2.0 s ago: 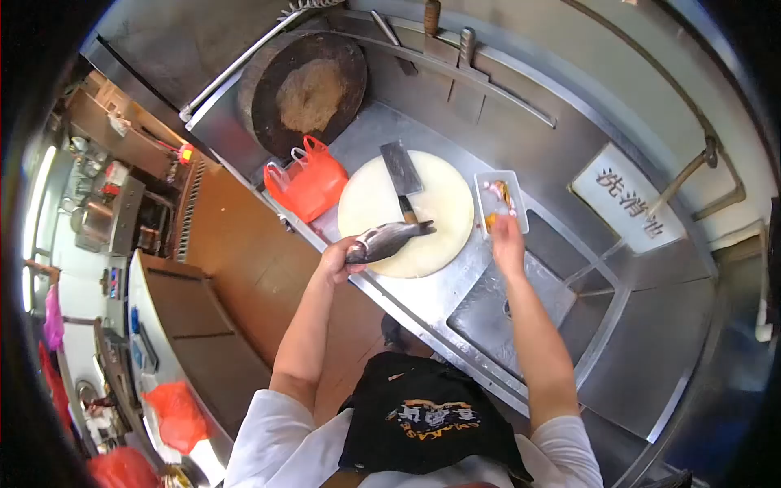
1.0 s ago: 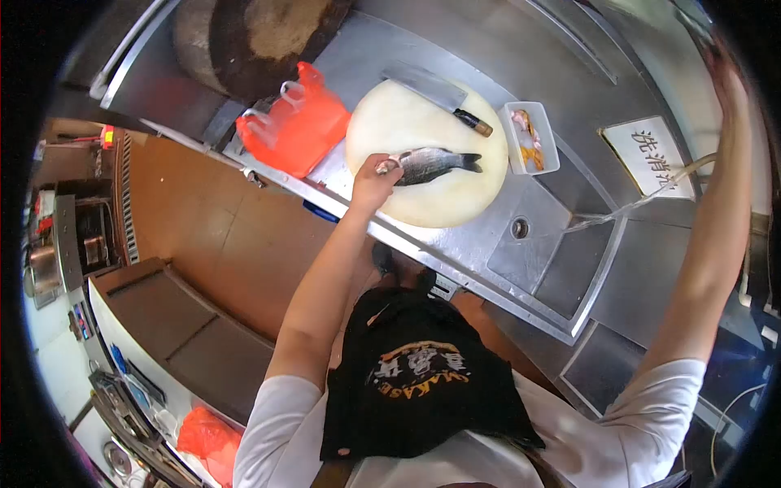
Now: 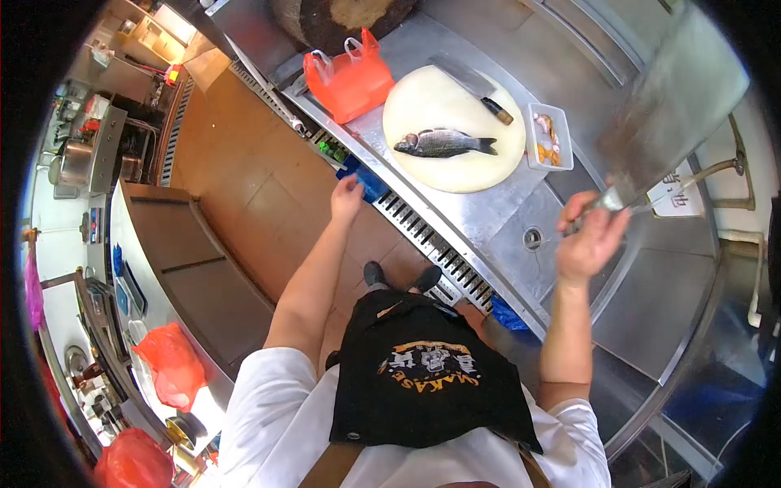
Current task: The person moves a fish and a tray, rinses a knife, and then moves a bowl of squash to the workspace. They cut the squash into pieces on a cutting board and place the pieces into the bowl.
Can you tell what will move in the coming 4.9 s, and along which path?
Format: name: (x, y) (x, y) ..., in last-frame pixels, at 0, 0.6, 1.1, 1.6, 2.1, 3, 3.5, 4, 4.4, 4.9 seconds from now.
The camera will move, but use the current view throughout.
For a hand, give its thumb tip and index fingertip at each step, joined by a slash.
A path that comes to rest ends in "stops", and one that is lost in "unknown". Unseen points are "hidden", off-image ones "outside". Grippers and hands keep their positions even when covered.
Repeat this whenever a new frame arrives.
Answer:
whole fish: (442, 144) (442, 144) (442, 144) (442, 144) (442, 144) (455, 135) (450, 127) (491, 123) (483, 132) (443, 125)
clear plastic tray: (549, 137) (549, 137) (549, 137) (549, 137) (549, 137) (549, 137) (553, 134) (555, 139) (565, 138) (557, 151)
steel-handled cleaver: (669, 112) (472, 181) (461, 188) (444, 186) (482, 184) (626, 41) hidden hidden hidden hidden
left hand: (360, 184)/(358, 176) (281, 305)/(284, 306) (277, 285)/(277, 283) (277, 295)/(280, 293) (273, 281)/(276, 279) (433, 154)/(441, 133) (444, 136)/(444, 127) (478, 139)/(482, 124) (474, 145)/(479, 130) (431, 147)/(432, 131)
right hand: (585, 205)/(588, 180) (493, 226)/(502, 219) (458, 238)/(464, 241) (453, 232)/(465, 228) (469, 209)/(482, 199) (667, 44)/(678, 56) (571, 145)/(580, 147) (556, 165)/(552, 173) (579, 209)/(576, 206) (563, 171)/(560, 171)

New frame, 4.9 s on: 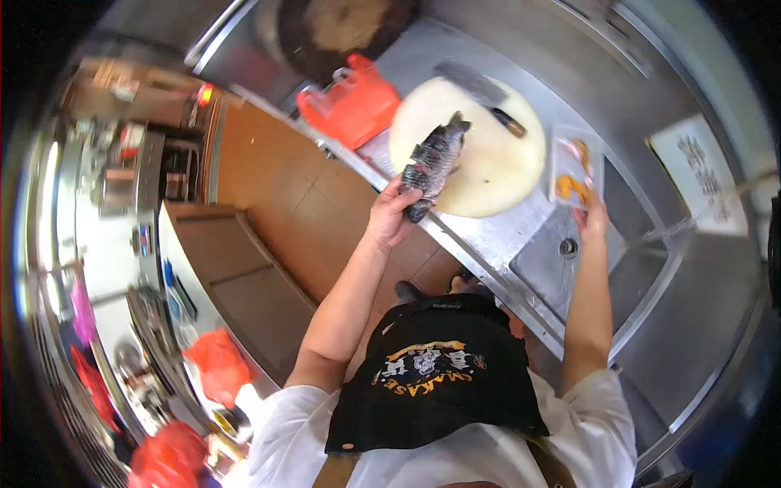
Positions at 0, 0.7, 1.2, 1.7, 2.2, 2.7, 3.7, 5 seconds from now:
whole fish: (433, 163) (253, 308) (212, 328) (197, 328) hidden hidden hidden hidden
clear plastic tray: (576, 168) (266, 298) (220, 328) (201, 322) stops
round white cutting board: (469, 145) (469, 145) (469, 145) (469, 145) (469, 145) (469, 145) (476, 152) (497, 212)
left hand: (420, 191)/(423, 170) (271, 316)/(265, 307) (301, 414)/(298, 412) (300, 355)/(303, 356) (540, 232)/(541, 233) (641, 230)/(645, 228) (429, 162)/(407, 157) (437, 229)/(418, 216)
right hand: (588, 187)/(587, 186) (297, 307)/(291, 284) (218, 328)/(220, 315) (368, 287)/(369, 290) (643, 231)/(639, 229) (715, 222)/(719, 220) (733, 172)/(737, 171) (546, 240)/(555, 231)

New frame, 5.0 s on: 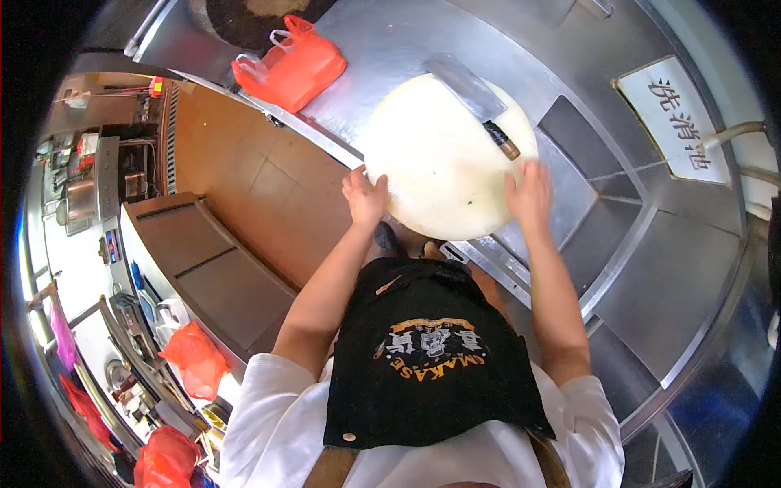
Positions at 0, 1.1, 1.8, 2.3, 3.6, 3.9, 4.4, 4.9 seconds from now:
wooden-handled cleaver: (471, 95) (437, 236) (521, 175) (535, 155) (504, 223) (425, 228) (492, 249) (567, 216)
left hand: (384, 180)/(362, 168) (288, 271)/(290, 273) (335, 260)/(333, 258) (366, 201)/(405, 208) (362, 197)/(404, 207) (361, 194)/(401, 206) stops
right hand: (505, 181)/(515, 170) (467, 257)/(476, 249) (525, 212)/(526, 210) (535, 189)/(538, 191) (523, 237)/(523, 241) (467, 259)/(478, 260) (510, 266)/(512, 268) (541, 234)/(542, 240)

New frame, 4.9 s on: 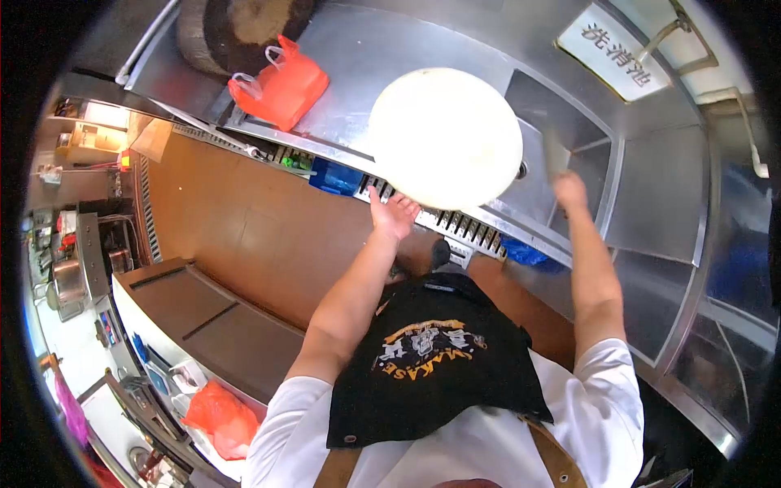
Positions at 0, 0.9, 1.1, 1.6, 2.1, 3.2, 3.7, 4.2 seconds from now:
wooden-handled cleaver: (556, 154) (562, 131) (431, 164) (417, 148) (407, 129) (554, 173) (542, 160) (530, 148)
left hand: (368, 185)/(406, 190) (364, 188)/(401, 190) (363, 187)/(400, 189) (359, 172)/(398, 183) (348, 177)/(386, 188) (686, 30)/(669, 10) unknown
right hand: (539, 181)/(541, 188) (548, 157)/(549, 163) (469, 184)/(469, 184) (449, 166)/(455, 169) (436, 149)/(442, 154) (561, 184)/(557, 189) unknown

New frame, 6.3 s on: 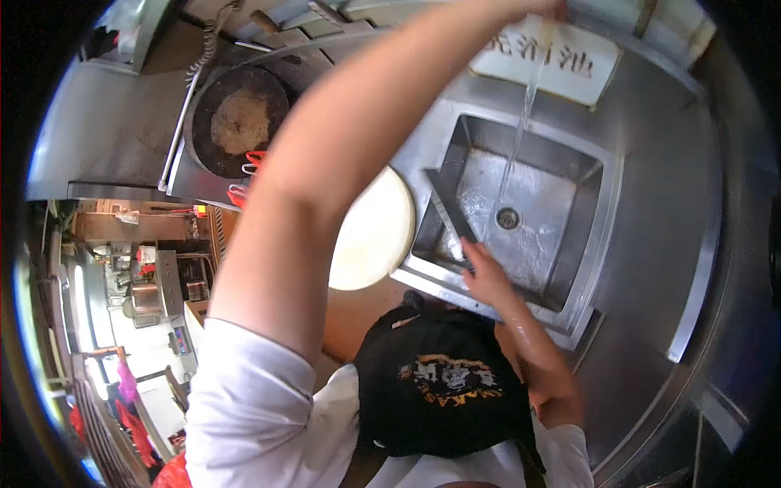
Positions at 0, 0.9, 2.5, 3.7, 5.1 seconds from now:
stainless steel bowl: hidden (275, 480) (275, 480) (275, 480) (292, 472)
small yellow squash piece: hidden hidden hidden outside (299, 478)

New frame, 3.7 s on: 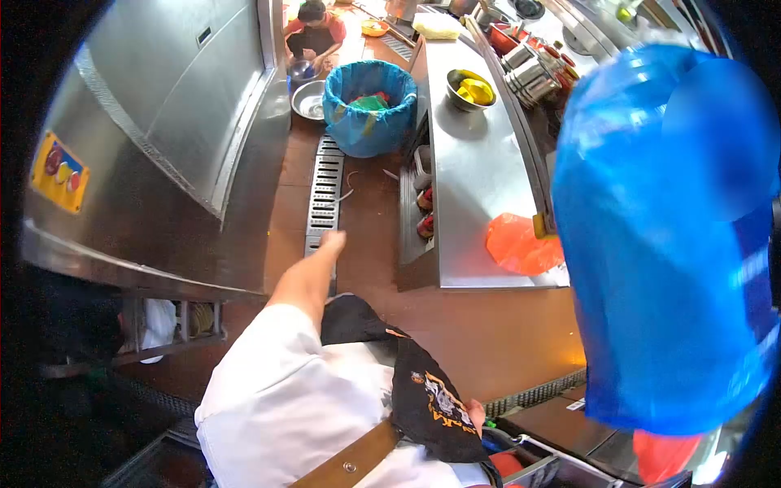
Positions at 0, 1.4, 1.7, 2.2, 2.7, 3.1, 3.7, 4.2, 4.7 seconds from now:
stainless steel bowl: (470, 90) (445, 178) (445, 319) outside outside outside outside stops
small yellow squash piece: (465, 93) (430, 179) (426, 320) (447, 482) outside outside outside outside outside
left hand: (343, 239)/(338, 239) (420, 195)/(418, 193) (408, 313)/(414, 314) (447, 466)/(446, 465) outside outside outside outside outside
right hand: (467, 399)/(467, 399) (395, 384)/(391, 386) (367, 434)/(363, 433) (316, 482)/(316, 479) outside outside outside outside outside

